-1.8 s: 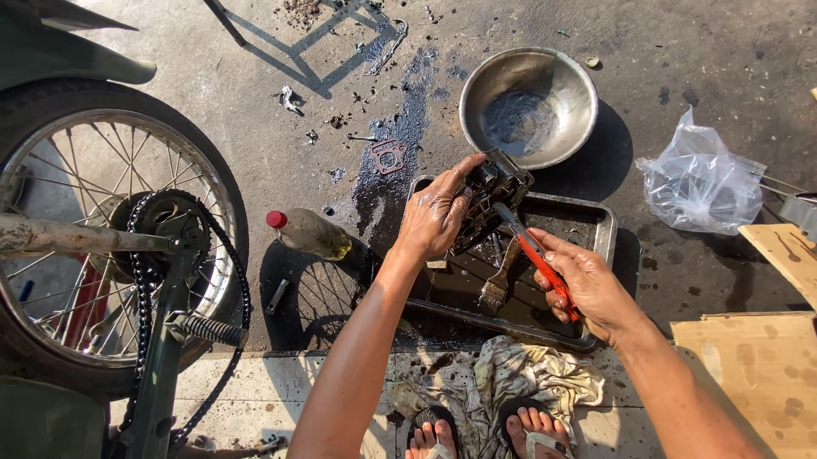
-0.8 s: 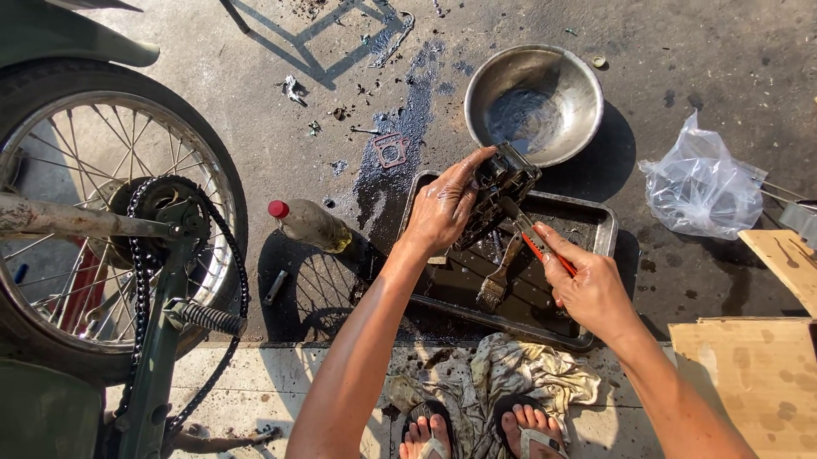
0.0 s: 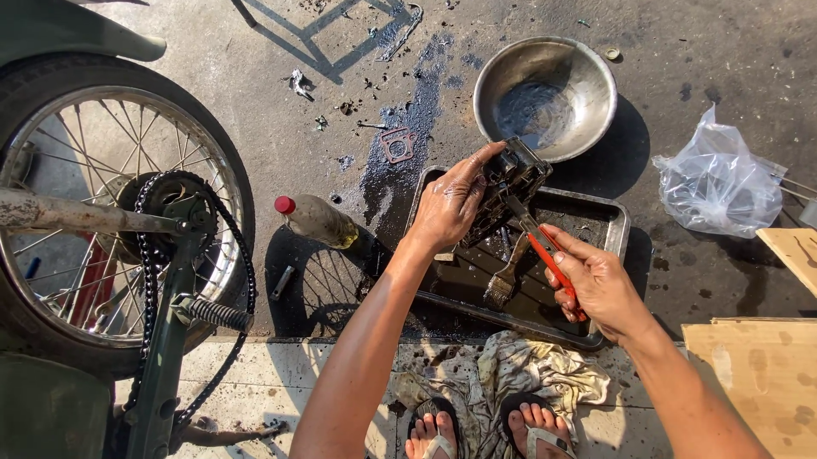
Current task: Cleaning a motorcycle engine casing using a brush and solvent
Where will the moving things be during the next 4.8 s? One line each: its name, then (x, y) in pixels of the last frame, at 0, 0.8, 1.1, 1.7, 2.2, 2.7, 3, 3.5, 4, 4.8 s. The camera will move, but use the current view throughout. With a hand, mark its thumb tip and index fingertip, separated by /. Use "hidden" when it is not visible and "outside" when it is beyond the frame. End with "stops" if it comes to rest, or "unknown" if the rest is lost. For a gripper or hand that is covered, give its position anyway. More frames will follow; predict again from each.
greasy black engine casing: (507, 189) (497, 180) (505, 185) (505, 184) (508, 185) (509, 183) (504, 185) (503, 183) (491, 184) (487, 182)
red utility knife: (546, 255) (548, 361) (552, 249) (542, 259) (528, 270) (520, 282) (527, 280) (512, 280) (561, 330) (537, 216)
left hand: (478, 183)/(498, 146) (468, 180)/(488, 135) (476, 181)/(499, 140) (480, 175)/(501, 139) (483, 175)/(505, 140) (482, 176)/(503, 139) (477, 177)/(496, 141) (476, 179)/(495, 145) (460, 173)/(481, 140) (479, 177)/(473, 137)
right hand: (558, 258)/(547, 226) (569, 385)/(564, 372) (557, 271)/(552, 233) (557, 256)/(539, 232) (542, 275)/(531, 249) (533, 282)/(520, 258) (541, 276)/(526, 254) (528, 281)/(512, 257) (568, 340)/(564, 320) (548, 244)/(535, 213)

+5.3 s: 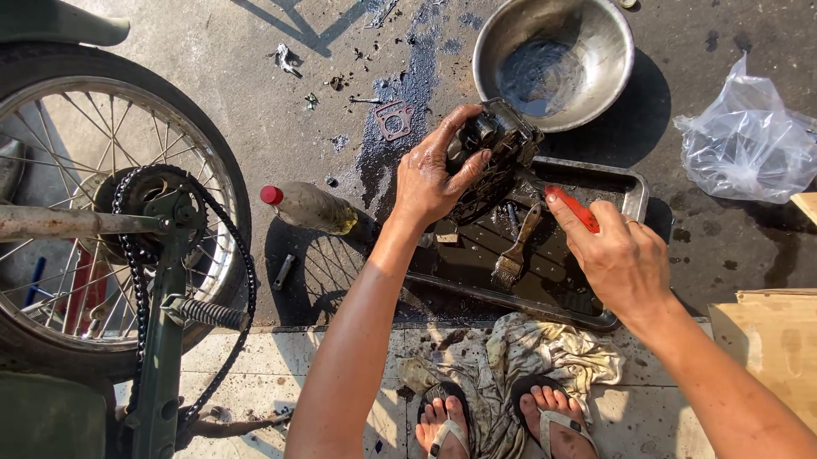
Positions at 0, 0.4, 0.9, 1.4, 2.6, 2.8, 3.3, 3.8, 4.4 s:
red utility knife: (569, 205) (548, 185) (554, 188) (557, 278) (545, 236) (546, 234) (540, 226) (529, 220) (540, 231)
right hand: (575, 222)/(554, 196) (564, 209)/(550, 177) (568, 208)/(556, 181) (567, 291)/(557, 275) (556, 223)/(539, 204) (563, 223)/(548, 202) (552, 244)/(540, 212) (541, 250)/(532, 222) (539, 251)/(522, 221)

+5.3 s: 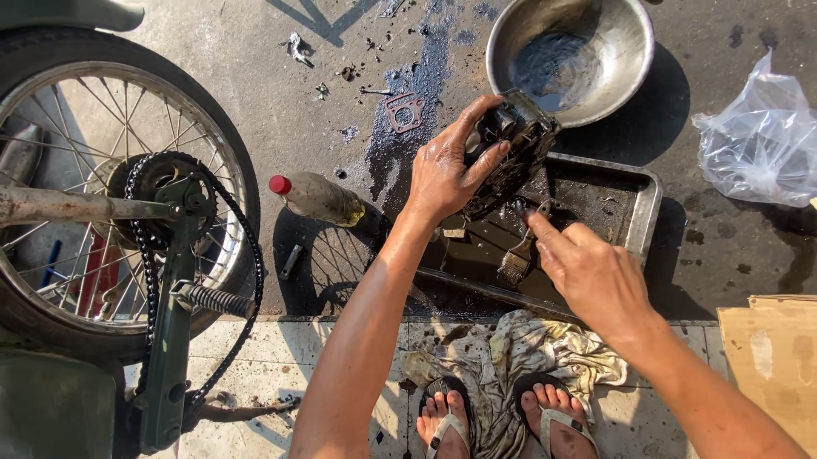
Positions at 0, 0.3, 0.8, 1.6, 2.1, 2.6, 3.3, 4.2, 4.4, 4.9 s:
greasy black engine casing: (508, 152) (496, 156) (498, 156) (501, 156) (471, 166) (472, 168) (475, 160) (517, 143) (517, 152) (533, 149)
red utility knife: (534, 219) (601, 215) (580, 194) (557, 213) (602, 220) (577, 228) (553, 267) (586, 301) stops
wooden-handled paintbrush: (522, 251) (522, 251) (522, 251) (522, 251) (522, 251) (522, 251) (522, 251) (534, 294) (607, 261) (608, 215)
left hand: (506, 148)/(496, 102) (486, 150)/(476, 103) (475, 148)/(485, 104) (473, 144)/(487, 104) (455, 151)/(447, 116) (459, 151)/(450, 118) (470, 146)/(457, 113) (515, 175)/(494, 87) (509, 185)/(495, 87) (524, 186)/(519, 87)
right hand: (548, 249)/(536, 216) (593, 244)/(586, 200) (585, 216)/(573, 180) (558, 236)/(544, 198) (578, 241)/(572, 203) (571, 226)/(553, 193) (562, 276)/(569, 266) (527, 300)/(527, 288) (550, 253)/(558, 239) (559, 170)/(573, 160)

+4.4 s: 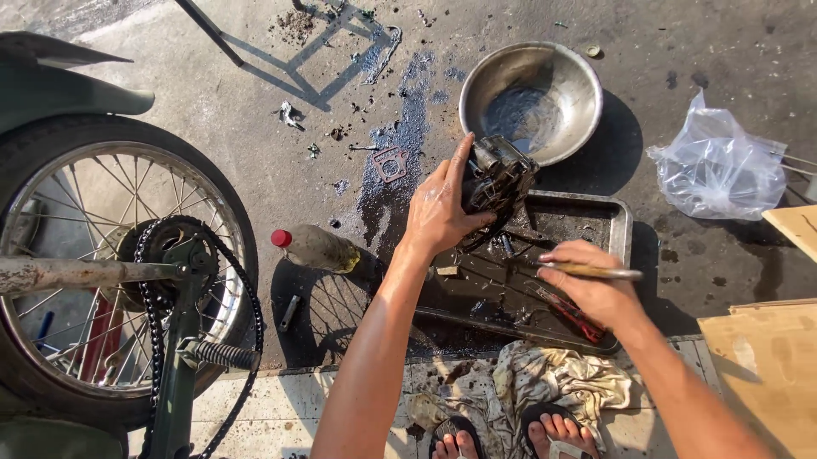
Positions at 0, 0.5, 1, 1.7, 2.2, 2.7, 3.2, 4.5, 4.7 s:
greasy black engine casing: (494, 186) (508, 182) (511, 185) (499, 186) (477, 191) (476, 184) stops
wooden-handled paintbrush: (581, 269) (571, 222) (558, 243) (547, 238) (548, 313) (519, 266) (525, 247) (531, 246) (537, 235)
left hand: (491, 215)/(469, 133) (504, 215)/(489, 132) (507, 218)/(490, 135) (492, 212)/(481, 132) (475, 195)/(451, 132) (463, 169)/(453, 132) (464, 161)/(457, 134) (479, 171)/(450, 131) (484, 170)/(455, 130)
right hand: (535, 274)/(541, 261) (531, 197)/(541, 188) (525, 210)/(536, 204) (514, 217)/(524, 213) (540, 307)/(535, 297) (508, 274)/(506, 267) (495, 243)/(498, 240) (514, 234)/(511, 235) (523, 214)/(524, 220)

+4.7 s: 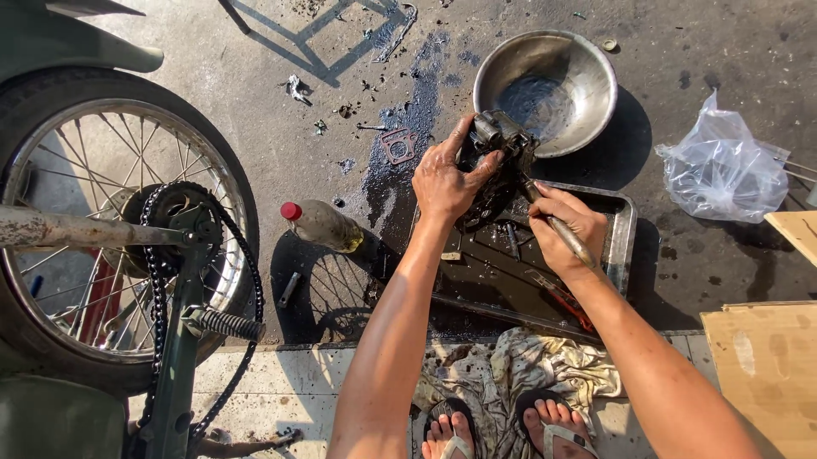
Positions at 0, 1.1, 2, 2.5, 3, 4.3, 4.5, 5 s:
greasy black engine casing: (493, 170) (490, 169) (485, 164) (478, 162) (489, 182) (493, 181) (499, 186) (501, 190)
wooden-handled paintbrush: (554, 222) (550, 221) (537, 229) (523, 299) (554, 207) (560, 194) (575, 153) (592, 138)
left hand: (499, 158)/(472, 115) (492, 156)/(466, 116) (484, 151)/(456, 113) (477, 167)/(455, 102) (486, 196)/(475, 126) (498, 199)/(485, 125) (511, 203)/(491, 132) (508, 209)/(496, 146)
right hand: (533, 204)/(534, 210) (531, 205)/(527, 204) (518, 230)/(516, 222) (517, 300)/(516, 297) (525, 193)/(526, 192) (536, 182)/(534, 179) (532, 164)/(534, 154) (551, 144)/(558, 132)

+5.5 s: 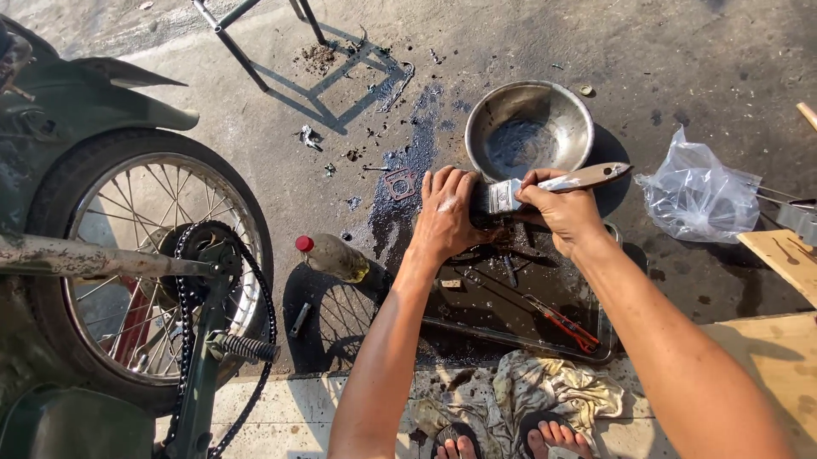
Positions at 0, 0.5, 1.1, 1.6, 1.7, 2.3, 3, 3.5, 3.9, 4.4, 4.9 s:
greasy black engine casing: (477, 213) (463, 221) (454, 213) (451, 213) (451, 206) (443, 209) (439, 201) stops
wooden-handled paintbrush: (551, 186) (555, 212) (547, 219) (510, 336) (507, 328) (518, 263) (519, 254) (511, 262) (502, 277) (502, 282) (524, 275)
left hand: (484, 241)/(475, 180) (475, 235)/(471, 183) (462, 234)/(469, 182) (460, 234)/(456, 174) (461, 231)/(455, 169) (437, 215)/(451, 166) (438, 217)/(441, 163) (440, 219)/(438, 166) (442, 217)/(443, 167) (441, 215)/(443, 166) (438, 220)/(437, 167)
right hand: (522, 193)/(528, 179) (519, 213)/(528, 205) (511, 228)/(518, 219) (511, 342)/(502, 331) (511, 340)/(501, 329) (493, 253)/(489, 245) (502, 251)/(493, 246) (493, 257)/(484, 250) (485, 272)/(475, 258) (483, 273)/(477, 256) (506, 277)/(500, 271)

